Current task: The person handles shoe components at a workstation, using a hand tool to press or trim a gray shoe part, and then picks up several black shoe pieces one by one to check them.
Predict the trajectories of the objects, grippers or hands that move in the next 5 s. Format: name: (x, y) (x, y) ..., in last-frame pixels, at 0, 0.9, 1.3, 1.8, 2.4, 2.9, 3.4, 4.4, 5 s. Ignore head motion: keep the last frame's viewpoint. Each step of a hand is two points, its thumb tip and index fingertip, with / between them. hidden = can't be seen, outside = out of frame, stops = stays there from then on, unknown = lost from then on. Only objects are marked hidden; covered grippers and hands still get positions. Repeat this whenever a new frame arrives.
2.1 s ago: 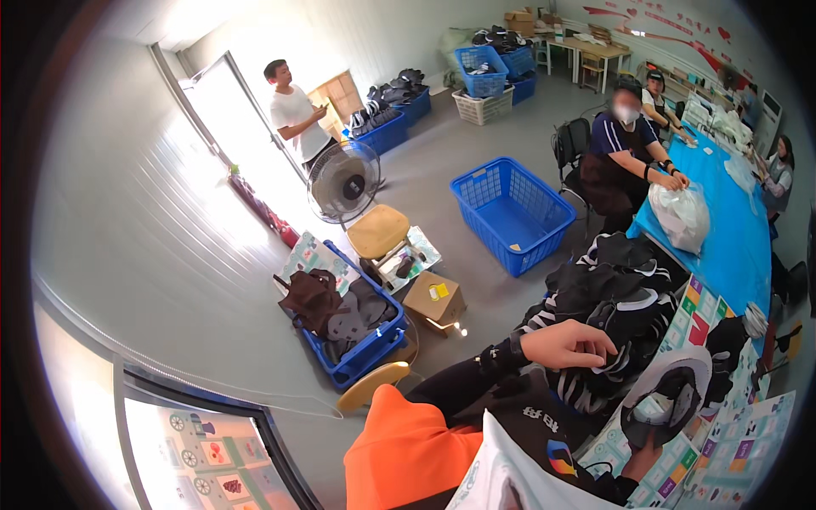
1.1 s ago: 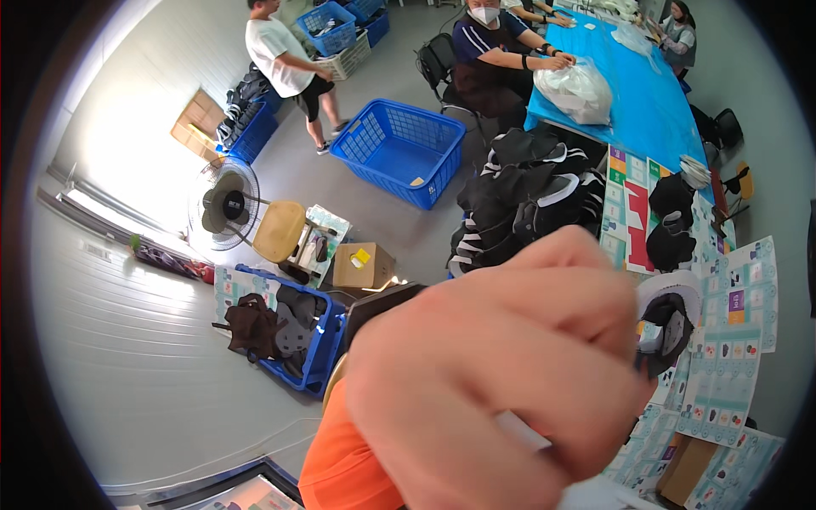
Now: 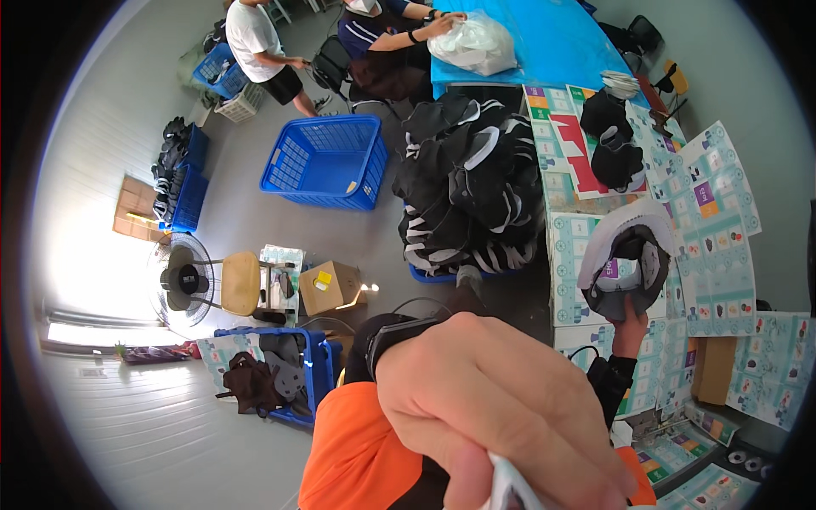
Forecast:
left hand: (417, 485)/(586, 472) (410, 255)/(574, 259) (472, 230)/(562, 241) (491, 211)/(557, 218) (493, 198)/(549, 210) (502, 196)/(555, 207) (502, 195)/(551, 207) (503, 199)/(547, 212) (516, 202)/(553, 215)

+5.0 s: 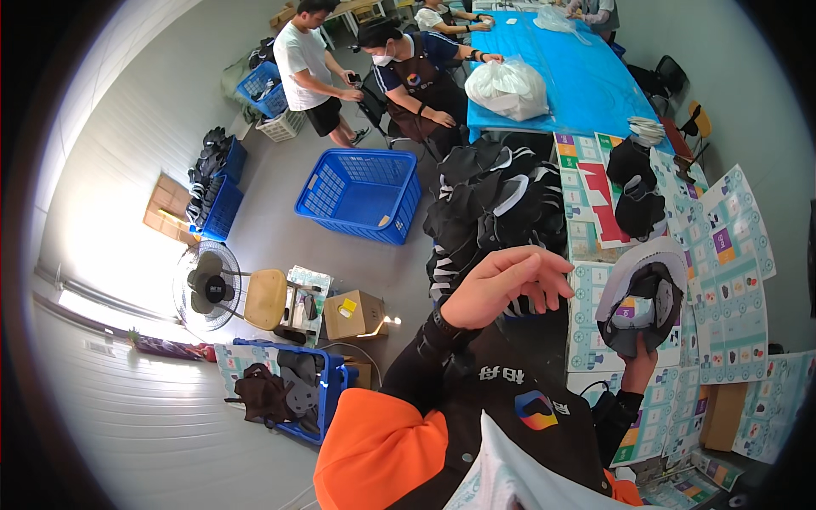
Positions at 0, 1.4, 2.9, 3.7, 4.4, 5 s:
dark cap with light gray brim: (641, 297) (641, 300) (638, 298) (609, 307) (627, 358) (644, 380)
left hand: (533, 256)/(566, 268) (537, 256)/(564, 265) (545, 258)/(568, 265) (605, 287)/(610, 261) (644, 340)/(641, 328) (661, 361)/(657, 346)
right hand: (643, 334)/(640, 331) (641, 337)/(638, 334) (641, 334)/(638, 330) (626, 348)/(625, 345) (558, 468)/(566, 479) (550, 482)/(557, 494)

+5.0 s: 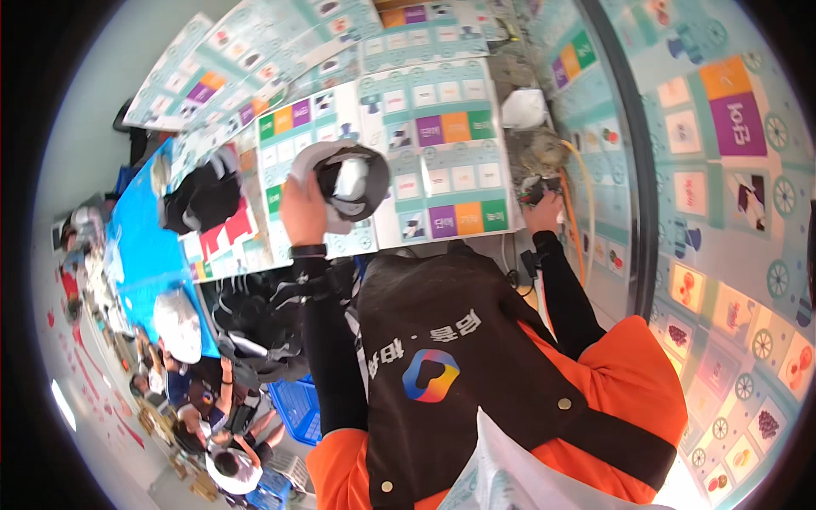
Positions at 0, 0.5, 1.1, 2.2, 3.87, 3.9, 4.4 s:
dark cap with light gray brim: (343, 184) (332, 166) (286, 181) (309, 169) stops
spray gun with hose: (532, 191) (547, 192) (447, 179) (347, 169) (344, 162) (344, 161) (347, 175)
left hand: (309, 178)/(296, 187) (304, 159)/(293, 168) (268, 176)/(261, 183) (298, 156)/(293, 163) stops
right hand: (529, 207)/(545, 194) (538, 211)/(551, 201) (454, 198)/(445, 190) (358, 177)/(361, 179) (352, 171)/(360, 173) (352, 170)/(359, 172) (359, 184)/(364, 186)

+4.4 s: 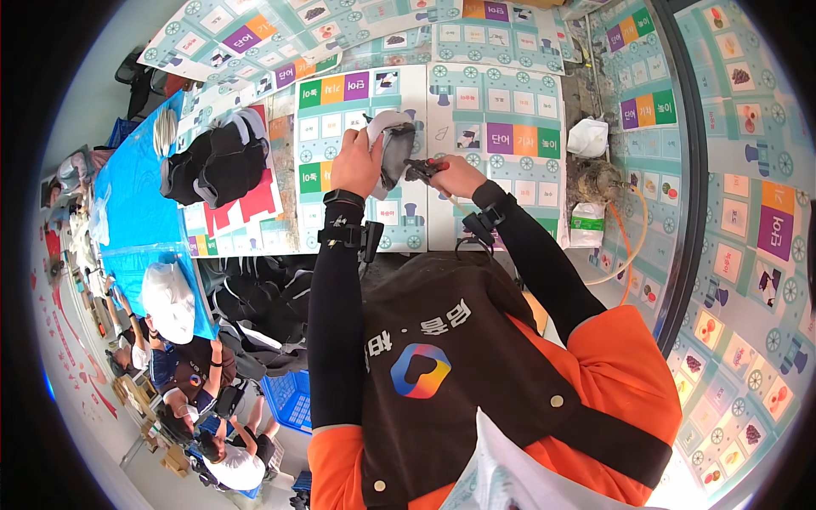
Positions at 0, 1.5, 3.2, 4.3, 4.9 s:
dark cap with light gray brim: (390, 150) (398, 139) (334, 291) (297, 295) (89, 346)
spray gun with hose: (426, 168) (436, 158) (512, 175) hidden hidden
left hand: (382, 136)/(369, 139) (399, 121)/(383, 122) (301, 305)/(310, 299) (280, 311)/(287, 306) (127, 388)/(125, 388)
right hand: (434, 180)/(438, 183) (445, 170)/(444, 168) (508, 179)/(507, 170) (483, 163)/(482, 157) (478, 166)/(477, 161)

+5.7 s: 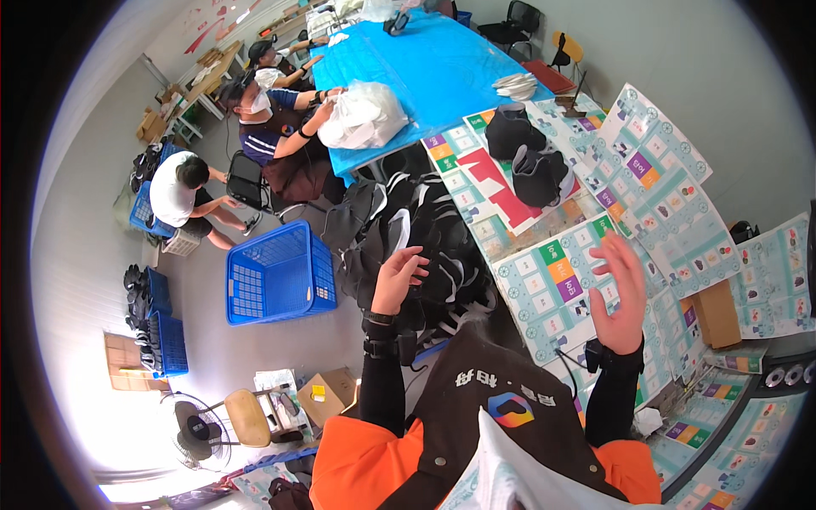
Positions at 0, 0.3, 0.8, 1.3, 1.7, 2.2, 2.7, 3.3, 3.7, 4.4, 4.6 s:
left hand: (416, 258)/(422, 249) (424, 274)/(430, 267) (441, 276)/(448, 271) (439, 272)/(443, 265) (406, 227)/(398, 203) (421, 258)/(423, 244) (446, 264)/(450, 255) (452, 274)/(457, 267) (455, 274)/(458, 264) (470, 289)/(473, 278) (467, 291)/(470, 281)
right hand: (601, 288)/(602, 254) (573, 277)/(561, 255) (562, 300)/(549, 295) (550, 296)/(541, 287) (475, 205)/(507, 159) (475, 273)/(472, 244) (524, 255)/(537, 218) (528, 305)/(535, 306) (534, 296)/(540, 275) (549, 272)/(564, 241) (546, 266)/(558, 245)

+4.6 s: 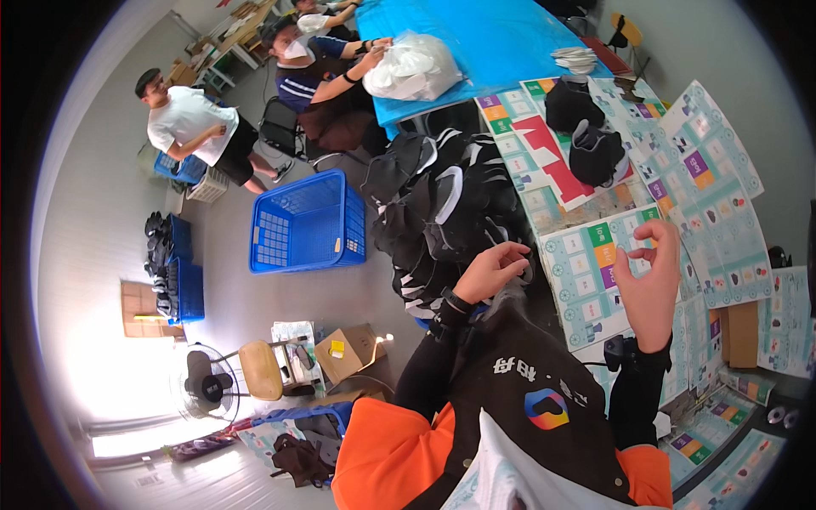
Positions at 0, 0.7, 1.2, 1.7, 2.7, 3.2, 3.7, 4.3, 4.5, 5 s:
black cap with gray trim: (597, 156) (597, 156) (597, 156) (597, 156) (597, 156) (597, 156) (637, 144) (600, 312) (587, 321) (584, 323)
left hand: (523, 264)/(526, 253) (524, 262)/(527, 252) (523, 262)/(526, 253) (547, 300)/(551, 300) (497, 249)/(488, 268) (577, 168)/(578, 151) (635, 125)/(638, 118) (602, 299)/(610, 282) (596, 303)/(601, 292) (601, 296)/(595, 295)
right hand: (622, 253)/(639, 232) (617, 266)/(627, 252) (616, 268)/(618, 266) (563, 287)/(569, 291) (558, 275)/(560, 281) (602, 330)/(600, 338) (630, 329)/(647, 323) (621, 317)/(631, 303) (611, 324)/(618, 315) (611, 318)/(608, 318)

